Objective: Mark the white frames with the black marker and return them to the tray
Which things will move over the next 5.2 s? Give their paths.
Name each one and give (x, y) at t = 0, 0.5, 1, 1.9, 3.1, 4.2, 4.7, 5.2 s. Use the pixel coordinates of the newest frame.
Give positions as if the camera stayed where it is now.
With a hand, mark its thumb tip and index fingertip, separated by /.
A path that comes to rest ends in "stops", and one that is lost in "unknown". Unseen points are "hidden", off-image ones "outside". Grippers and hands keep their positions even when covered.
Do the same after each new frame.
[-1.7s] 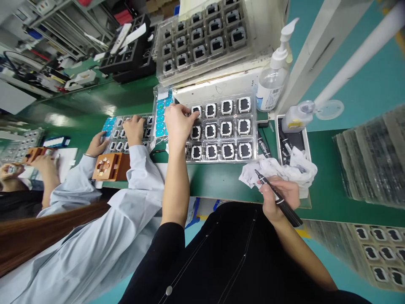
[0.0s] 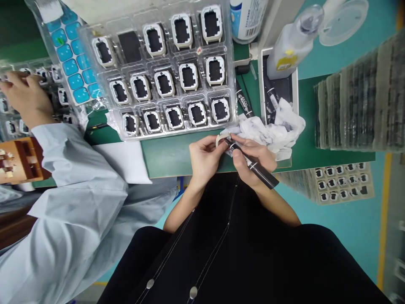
black marker: (252, 164) (252, 164) (251, 165) (254, 165) (258, 164) (263, 163) (261, 162) (271, 166)
white frame: (222, 141) (223, 141) (224, 140) (224, 141) (223, 142) (118, 34) (123, 39) (129, 45)
white frame: (154, 40) (154, 40) (154, 40) (154, 40) (154, 40) (154, 40) (157, 30) (203, 129)
left hand: (236, 141)/(227, 141) (235, 139)/(228, 140) (231, 140)/(229, 141) (235, 140)/(228, 141) (236, 139)/(227, 142) (136, 39)/(121, 38) (166, 44)/(148, 44) (221, 128)/(215, 125)
right hand: (231, 152)/(237, 153) (231, 151)/(237, 152) (228, 151)/(231, 154) (232, 151)/(237, 155) (237, 153)/(244, 153) (244, 149)/(249, 149) (242, 150)/(248, 149) (251, 155)/(260, 152)

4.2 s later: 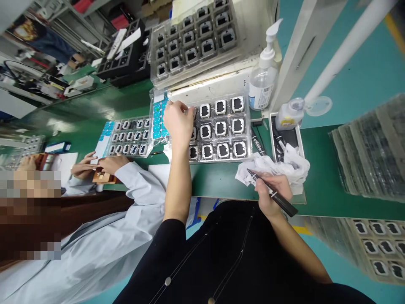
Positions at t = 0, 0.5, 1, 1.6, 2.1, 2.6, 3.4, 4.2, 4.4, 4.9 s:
black marker: (273, 193) (271, 192) (278, 196) (264, 191) (263, 192) (263, 192) (262, 193) (267, 193) stops
white frame: (205, 111) (206, 108) (226, 161) (240, 172) stops
left hand: (193, 110)/(187, 111) (209, 111)/(199, 113) (238, 162)/(234, 159) (249, 173)/(246, 175) (248, 172)/(246, 175) (245, 173)/(245, 176) (246, 173)/(246, 176) (251, 172)/(245, 174) stops
right hand: (256, 180)/(261, 180) (254, 180)/(259, 180) (261, 185)/(269, 183) (247, 180)/(250, 182) (246, 181)/(249, 181) (246, 180)/(248, 180) (247, 180)/(248, 179) (248, 181)/(254, 181) stops

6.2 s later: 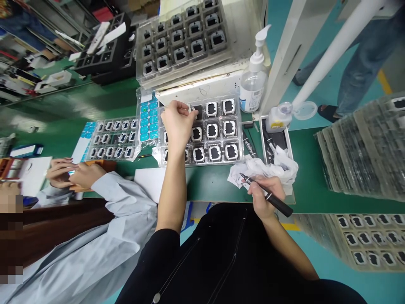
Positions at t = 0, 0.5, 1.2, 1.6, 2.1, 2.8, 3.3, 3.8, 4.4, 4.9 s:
black marker: (266, 194) (266, 194) (266, 193) (266, 195) (264, 194) (257, 193) stops
white frame: (211, 109) (211, 109) (213, 108) (202, 146) (229, 177) (232, 175) stops
left hand: (195, 113)/(187, 110) (195, 113)/(193, 115) (212, 112)/(205, 113) (209, 141)/(201, 139) (239, 178)/(235, 176) (242, 176)/(237, 177) (242, 176)/(238, 177) (239, 176)/(239, 179) (239, 176)/(239, 178) (243, 176)/(237, 176)
right hand: (250, 183)/(256, 184) (251, 182)/(255, 184) (250, 182)/(254, 184) (250, 182)/(255, 184) (249, 185)/(255, 186) (242, 182)/(245, 184) stops

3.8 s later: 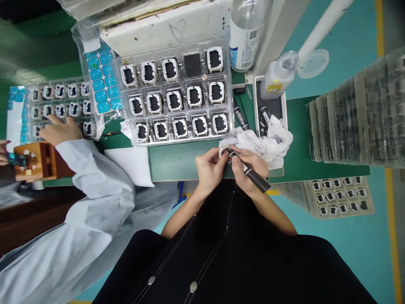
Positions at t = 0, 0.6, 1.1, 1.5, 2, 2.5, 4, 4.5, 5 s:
black marker: (247, 169) (248, 169) (249, 169) (249, 169) (251, 173) (250, 172) (256, 170) stops
white frame: (224, 150) (224, 151) (223, 150) (221, 150) (224, 150) (221, 150) (191, 61) (191, 63) (192, 65)
white frame: (215, 59) (215, 59) (215, 59) (215, 59) (215, 59) (215, 59) (215, 59) (215, 55) (200, 146)
left hand: (230, 151)/(229, 154) (230, 151)/(230, 154) (234, 151)/(228, 152) (237, 152)/(227, 152) (237, 151)/(228, 152) (235, 151)/(226, 152) (199, 59)/(194, 68) (204, 58)/(201, 60) (207, 139)/(205, 135)
right hand: (231, 158)/(232, 161) (232, 157)/(233, 159) (232, 157)/(235, 160) (231, 159)/(237, 160) (233, 162)/(237, 163) (234, 163)/(239, 163) (242, 157)/(245, 158) (243, 157)/(246, 158) (243, 158)/(249, 160)

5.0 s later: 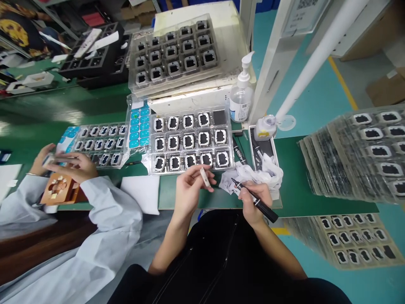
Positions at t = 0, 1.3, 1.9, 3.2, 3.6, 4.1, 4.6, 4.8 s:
black marker: (255, 200) (246, 199) (245, 200) (244, 202) (244, 201) (246, 201) (248, 202) (254, 202)
white frame: (205, 177) (223, 181) stops
left hand: (210, 172)/(209, 168) (231, 181)/(228, 185) (230, 182)/(226, 188) (228, 184)/(226, 190) (228, 184)/(226, 190) (232, 185)/(226, 187) stops
right hand: (241, 189)/(246, 190) (232, 189)/(235, 190) (229, 189)/(232, 190) (230, 189)/(231, 191) (231, 188)/(232, 190) (232, 189)/(233, 192) (232, 192)/(235, 193) (239, 192)/(244, 192)

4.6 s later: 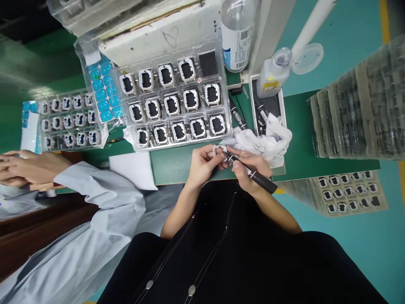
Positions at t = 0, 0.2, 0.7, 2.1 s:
black marker: (251, 172) (258, 171) (261, 167) (256, 166)
white frame: (127, 84) (127, 84) (127, 84) (111, 67)
white frame: (146, 79) (146, 79) (146, 79) (134, 63)
white frame: (166, 75) (166, 75) (166, 75) (152, 55)
white frame: (187, 70) (187, 70) hidden (173, 45)
white frame: (220, 151) (219, 151) (209, 57) (200, 36)
clear plastic tray of frames: (173, 102) (173, 102) (173, 102) (154, 84)
left hand: (231, 152)/(225, 155) (230, 151)/(225, 155) (208, 62)/(197, 41) (145, 116)/(151, 133)
right hand: (232, 162)/(236, 163) (240, 161)/(246, 161) (247, 154)/(252, 158) (241, 155)/(247, 158)

